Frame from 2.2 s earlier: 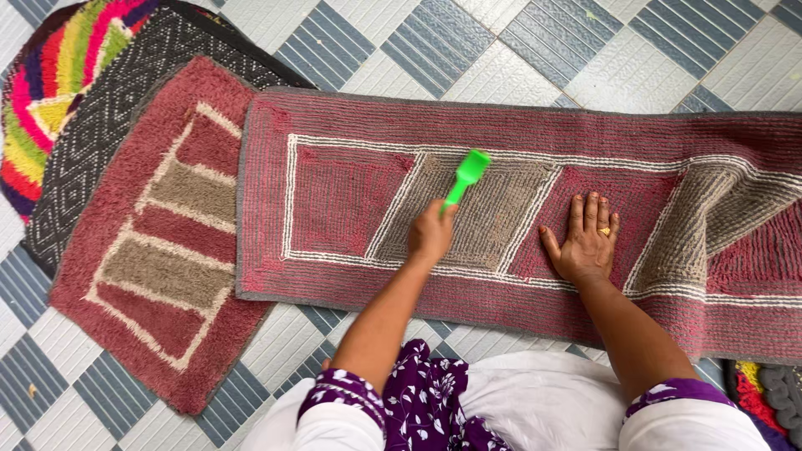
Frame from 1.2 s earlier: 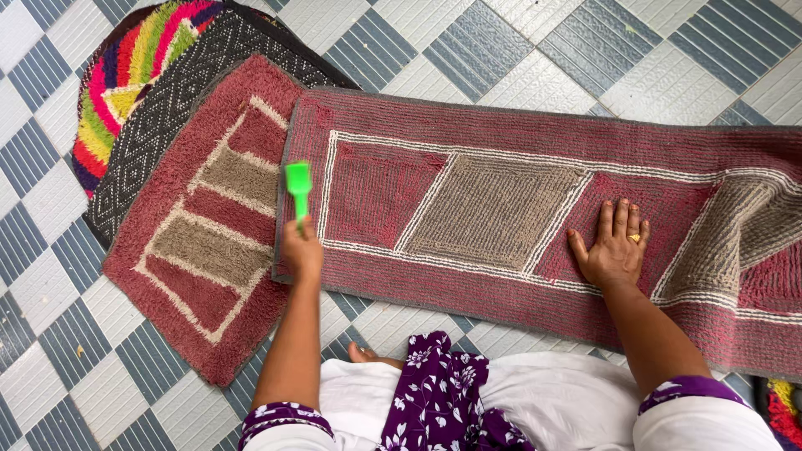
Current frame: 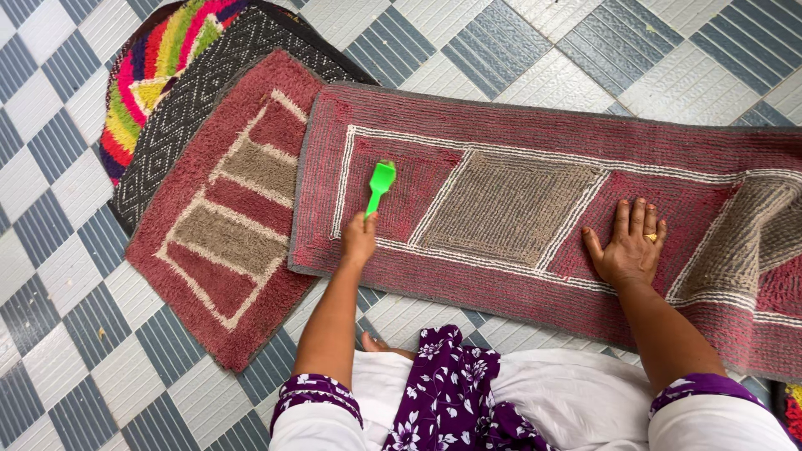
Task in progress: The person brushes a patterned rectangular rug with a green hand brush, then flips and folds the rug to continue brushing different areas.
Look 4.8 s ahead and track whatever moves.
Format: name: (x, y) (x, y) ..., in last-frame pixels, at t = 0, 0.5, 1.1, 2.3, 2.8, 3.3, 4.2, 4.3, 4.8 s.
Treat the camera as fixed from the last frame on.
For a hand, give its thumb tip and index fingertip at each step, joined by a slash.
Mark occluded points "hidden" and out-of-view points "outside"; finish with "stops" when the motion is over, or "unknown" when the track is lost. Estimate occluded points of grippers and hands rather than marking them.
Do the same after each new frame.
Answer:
green hand brush: (378, 189) (375, 187) (480, 196) (457, 208) (422, 214) (364, 204) (581, 222) (589, 219) (479, 203)
left hand: (374, 213)/(371, 219) (375, 218)/(375, 224) (466, 222)/(456, 225) (441, 231)/(438, 242) (407, 240)/(402, 244) (357, 230)/(354, 237) (562, 248)/(552, 253) (577, 247)/(563, 253) (466, 228)/(458, 236)
right hand: (586, 229)/(627, 199) (584, 228)/(624, 198) (584, 227)/(625, 197) (585, 226)/(626, 195) (604, 218)/(643, 186) (617, 216)/(665, 188) (615, 223)/(666, 211) stops

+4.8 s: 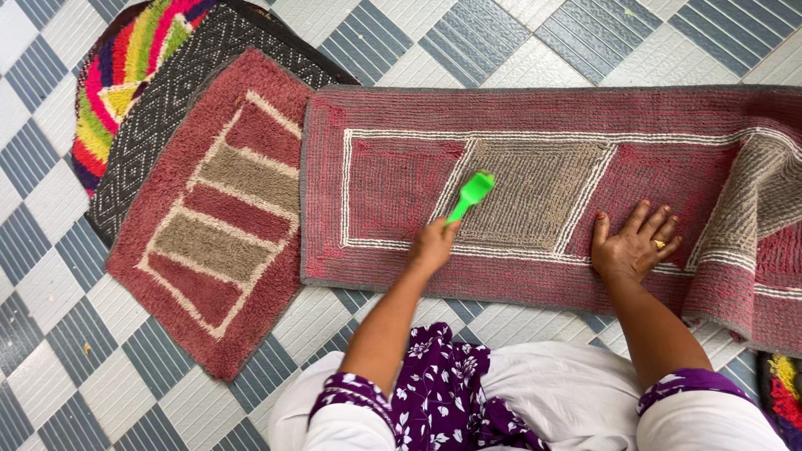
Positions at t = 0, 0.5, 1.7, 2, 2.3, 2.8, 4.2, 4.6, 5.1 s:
green hand brush: (469, 198) (343, 203) (527, 230) (443, 218) (344, 219) (327, 222) (339, 228) (299, 234) (505, 252)
left hand: (457, 224)/(449, 232) (334, 229)/(331, 233) (510, 252)/(501, 254) (429, 239)/(422, 241) (333, 242)/(329, 251) (320, 249)/(314, 254) (326, 254)/(321, 257) (286, 256)/(293, 269) (485, 271)/(477, 276)

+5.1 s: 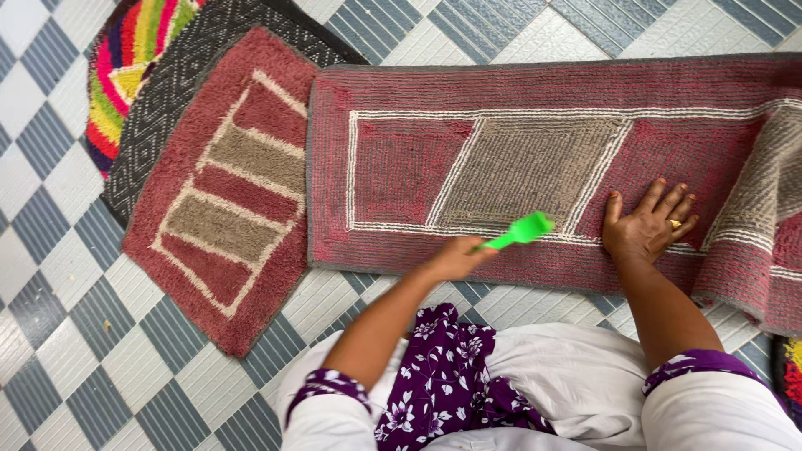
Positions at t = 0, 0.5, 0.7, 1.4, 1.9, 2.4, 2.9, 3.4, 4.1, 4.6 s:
green hand brush: (516, 234) (421, 230) (358, 227) (331, 216) (335, 201) (420, 206) (569, 238) (435, 213) (358, 206) (554, 247)
left hand: (496, 253)/(487, 260) (402, 249)/(397, 250) (341, 250)/(335, 252) (319, 239)/(321, 245) (324, 226)/(325, 234) (417, 235)/(413, 242) (556, 270)/(545, 273) (421, 236)/(416, 238) (354, 236)/(355, 247) (544, 278)/(537, 284)
right hand: (615, 194)/(664, 180) (618, 199)/(667, 185) (618, 198)/(667, 183) (613, 186)/(662, 170) (612, 180)/(661, 167) (598, 216)/(629, 192) stops

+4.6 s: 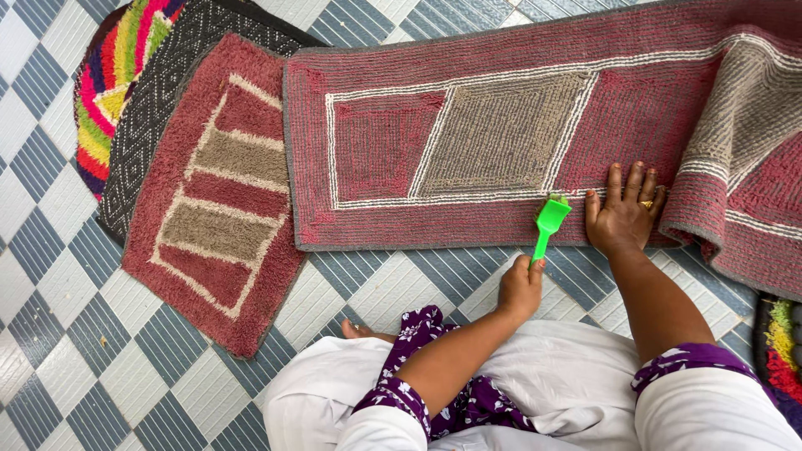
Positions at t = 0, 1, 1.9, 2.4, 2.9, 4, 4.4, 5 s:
green hand brush: (548, 227) (320, 238) (530, 241) (389, 241) (323, 238) (378, 260) (342, 261) (461, 235)
left hand: (540, 260)/(534, 267) (311, 263)/(308, 269) (523, 277)/(514, 280) (373, 266)/(365, 269) (323, 264)/(320, 271) (362, 289)/(358, 286) (326, 287)/(323, 290) (443, 261)/(437, 261)

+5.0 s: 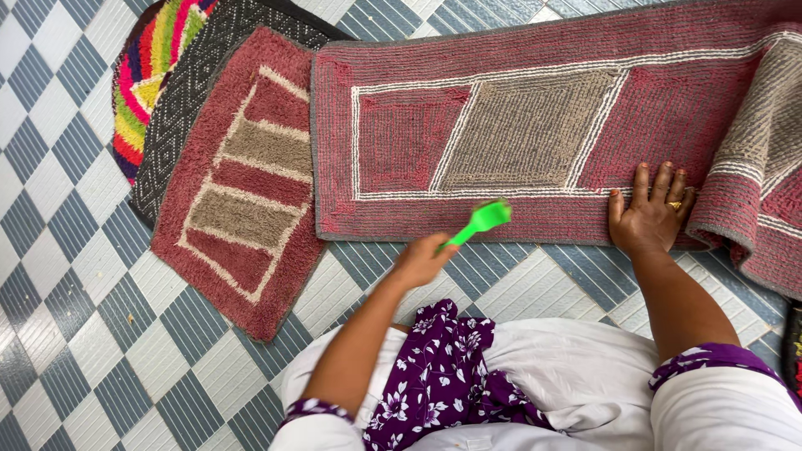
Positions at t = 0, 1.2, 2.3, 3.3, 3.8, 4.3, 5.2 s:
green hand brush: (476, 224) (393, 200) (441, 180) (590, 91) (486, 71) (344, 96) (468, 119)
long red patterned runner rug: (606, 129) (606, 129) (641, 151) (611, 113) stops
left hand: (456, 249)/(450, 249) (383, 227)/(378, 229) (437, 208)/(433, 213) (575, 119)/(571, 126) (476, 93)/(471, 104) (346, 122)/(348, 127) (456, 148)/(453, 149)
right hand: (616, 191)/(643, 163) (623, 193)/(655, 163) (650, 285)/(695, 277) (550, 208)/(569, 162) stops

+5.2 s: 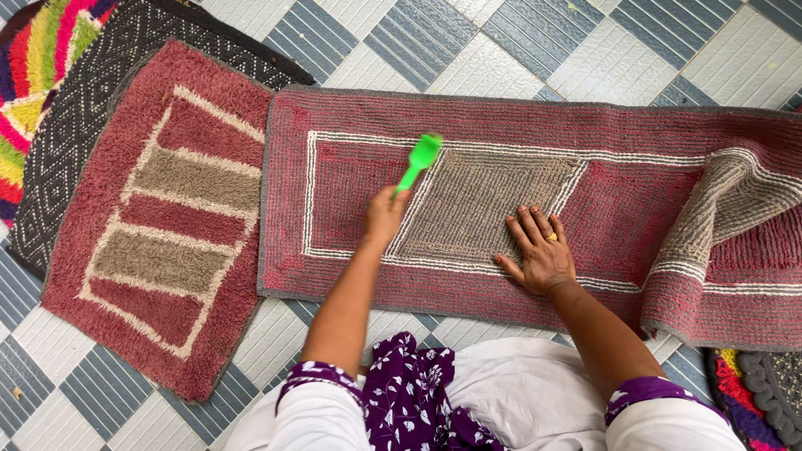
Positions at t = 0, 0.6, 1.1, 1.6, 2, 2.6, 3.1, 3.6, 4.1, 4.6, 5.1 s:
green hand brush: (417, 164) (367, 130) (532, 172) (395, 142) (294, 160) (511, 181) (346, 172) (294, 162) (544, 173) (382, 160) (242, 185)
left hand: (405, 192)/(401, 191) (377, 171)/(379, 176) (512, 203)/(508, 199) (383, 178)/(379, 176) (297, 197)/(294, 195) (488, 218)/(484, 210) (340, 203)/(337, 201) (302, 204)/(308, 203) (527, 203)/(518, 198) (368, 193)/(362, 192) (249, 222)/(247, 222)

